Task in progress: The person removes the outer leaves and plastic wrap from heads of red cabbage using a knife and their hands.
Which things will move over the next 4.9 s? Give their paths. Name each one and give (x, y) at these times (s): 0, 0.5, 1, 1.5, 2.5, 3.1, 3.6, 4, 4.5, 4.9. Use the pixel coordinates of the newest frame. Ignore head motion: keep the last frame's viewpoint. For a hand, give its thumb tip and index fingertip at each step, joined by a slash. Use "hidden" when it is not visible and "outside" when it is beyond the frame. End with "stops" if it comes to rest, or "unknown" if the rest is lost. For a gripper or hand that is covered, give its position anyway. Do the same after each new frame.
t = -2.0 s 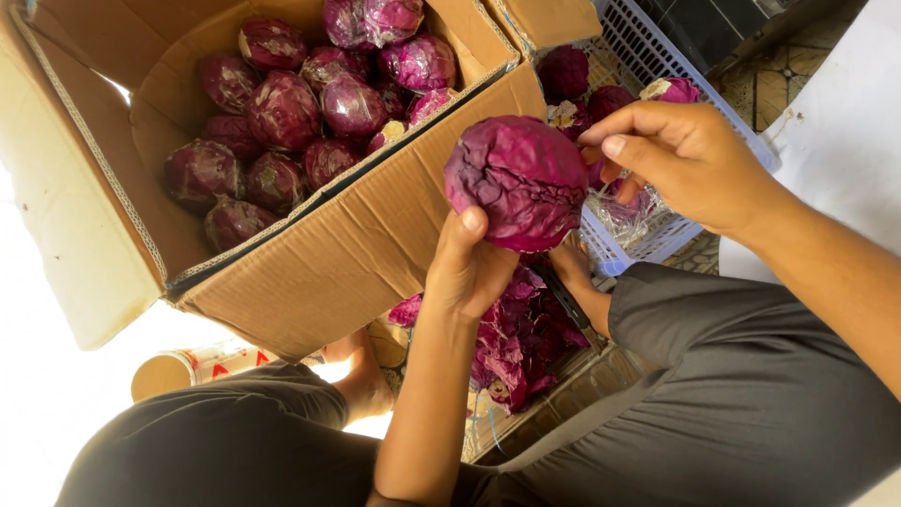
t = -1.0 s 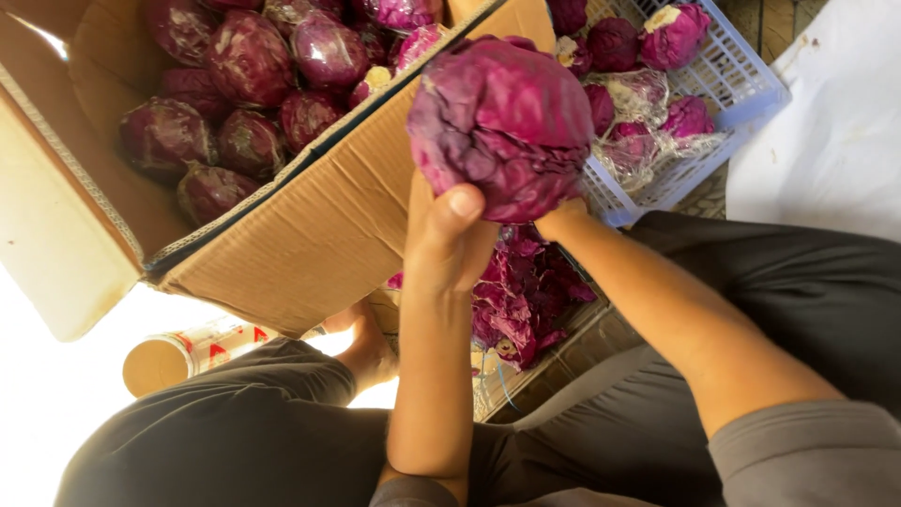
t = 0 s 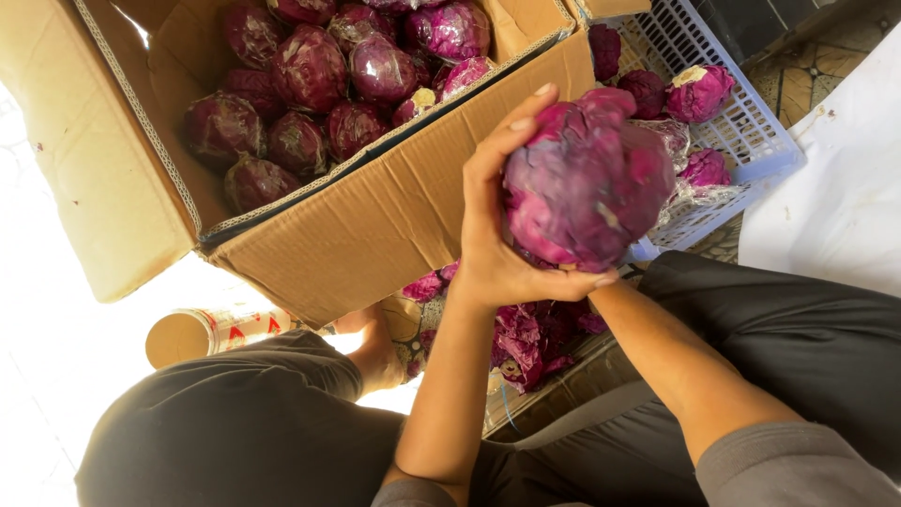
red cabbage head: (586, 183) (526, 144) (531, 143) (495, 137) (552, 150) (546, 154) (601, 165) (598, 160) (577, 153) (538, 142)
black-handled knife: hidden (602, 251) (591, 243) (582, 236) hidden (638, 190) (766, 102) (743, 127) (680, 203) (631, 210)
left hand: (612, 274)/(527, 131) (504, 203)/(484, 100) (454, 180)/(507, 104) (426, 176)/(471, 96) (461, 169)/(539, 115) (448, 163)/(564, 113) (650, 242)/(535, 102) (619, 221)/(544, 121) (637, 219)/(514, 102) (593, 202)/(476, 92)
right hand: (569, 245)/(575, 247) (575, 219)/(587, 212) (631, 190)/(627, 205) (596, 205)/(608, 210) (612, 207)/(614, 204) (691, 175)/(676, 196) (743, 68)/(775, 58) (728, 136)/(685, 52) (684, 223)/(635, 124) (638, 238)/(588, 142)

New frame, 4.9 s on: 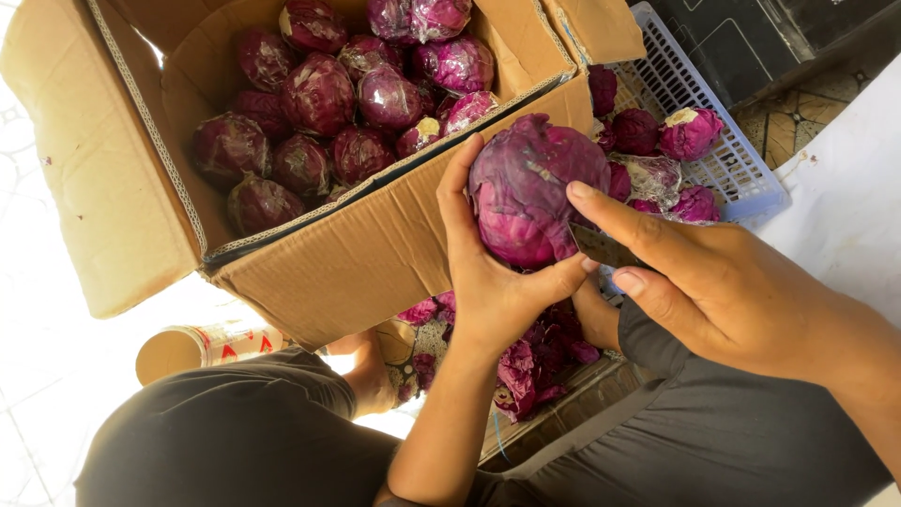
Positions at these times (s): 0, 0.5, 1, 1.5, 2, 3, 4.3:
red cabbage head: (536, 192) (539, 193) (548, 194) (554, 196) (559, 195) (595, 212) (609, 228)
black-handled knife: (622, 256) (622, 246) (638, 243) (635, 241) (643, 215) (695, 252) (711, 239)
left hand: (587, 250)/(480, 142) (594, 251)/(481, 143) (598, 248)/(496, 142) (610, 247)/(502, 149) (618, 243)/(507, 150) (634, 275)/(559, 152) (640, 296)/(582, 165)
right hand: (629, 283)/(583, 190) (633, 261)/(585, 198) (632, 257)/(583, 185) (627, 255)/(591, 178) (643, 230)/(603, 169) (676, 267)/(630, 167) (681, 253)/(631, 166)

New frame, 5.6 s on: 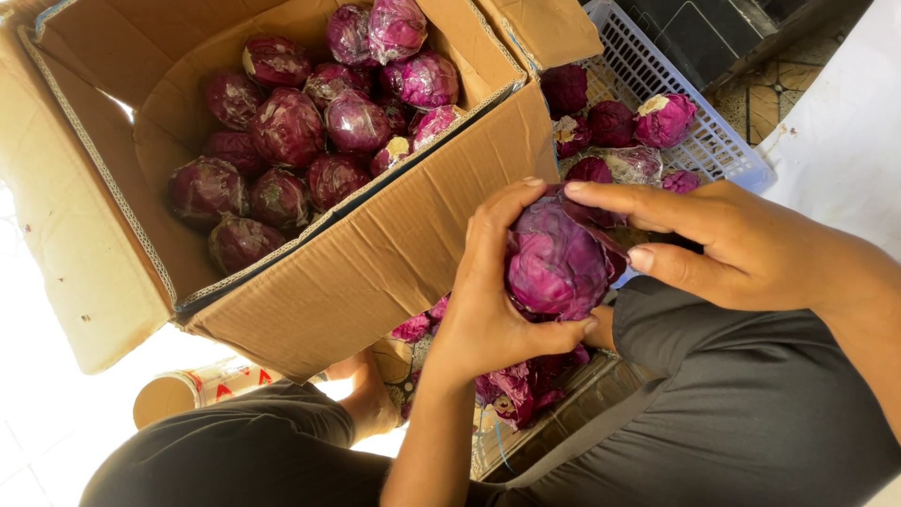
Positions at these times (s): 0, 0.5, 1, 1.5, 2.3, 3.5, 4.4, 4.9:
red cabbage head: (560, 253) (575, 265) (534, 222) (498, 186) (510, 187) (523, 196) (557, 193) (564, 220)
black-handled knife: (664, 241) (684, 208) (722, 224) (651, 282) (667, 278) (650, 225) (703, 221) (708, 225)
torn cabbage leaf: hidden (623, 240) (642, 155) (588, 289) hidden hidden hidden hidden
left hand: (593, 320)/(540, 192) (601, 341)/(554, 203) (553, 300)/(488, 167) (469, 239)/(455, 165) (510, 246)/(459, 160) (550, 256)/(458, 171) (550, 282)/(467, 161) (588, 293)/(501, 179)
right hand: (635, 257)/(575, 185) (654, 223)/(604, 175) (682, 191)/(620, 138) (626, 301)/(555, 242) (649, 308)/(576, 259) (629, 242)/(576, 187) (673, 186)/(619, 141) (660, 187)/(606, 159)

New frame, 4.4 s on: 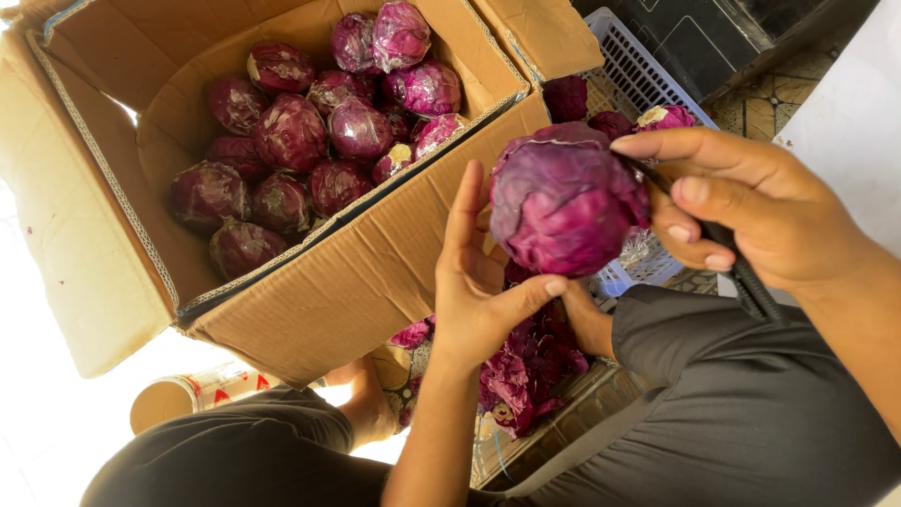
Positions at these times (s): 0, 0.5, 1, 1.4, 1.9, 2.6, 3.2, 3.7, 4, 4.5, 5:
red cabbage head: (566, 200) (571, 226) (551, 223) (530, 219) (530, 221) (541, 226) (538, 224) (535, 224) (543, 227) (562, 236) (542, 229)
black-handled knife: (710, 228) (712, 233) (669, 211) (613, 265) (617, 258) (619, 245) (625, 255) (618, 236) (647, 214) (668, 177) (639, 258)
left hand: (559, 287)/(477, 167) (597, 298)/(510, 186) (596, 290)/(498, 180) (578, 272)/(476, 180) (569, 274)/(478, 184) (587, 280)/(486, 191) (580, 274)/(488, 191) (587, 277)/(486, 189) (592, 283)/(494, 189) (602, 305)/(521, 191) (581, 281)/(496, 186)
right hand: (680, 194)/(626, 149) (666, 195)/(612, 167) (633, 193)/(594, 148) (586, 276)/(542, 222) (585, 285)/(554, 201) (580, 259)/(556, 210) (588, 268)/(554, 217) (602, 247)/(555, 213) (624, 219)/(578, 181) (659, 179)/(618, 144) (616, 277)/(576, 180)

